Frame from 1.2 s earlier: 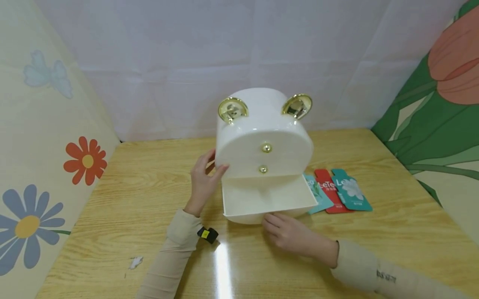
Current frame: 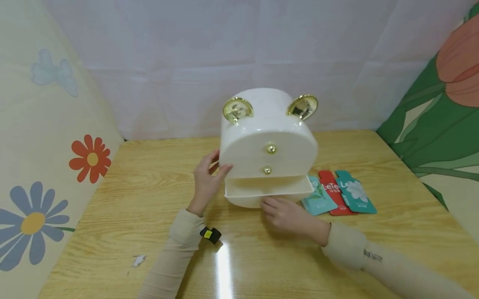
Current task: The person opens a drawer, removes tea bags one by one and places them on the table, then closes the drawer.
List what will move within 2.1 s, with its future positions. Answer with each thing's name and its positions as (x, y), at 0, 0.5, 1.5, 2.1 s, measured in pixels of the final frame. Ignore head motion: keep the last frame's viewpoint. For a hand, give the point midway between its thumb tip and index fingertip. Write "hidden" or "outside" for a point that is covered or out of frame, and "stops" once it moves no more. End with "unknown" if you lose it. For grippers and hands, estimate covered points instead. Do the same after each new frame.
white plastic drawer: (268, 192) (267, 187) (267, 181) (266, 181)
right hand: (276, 212) (275, 201) (275, 190) (276, 190)

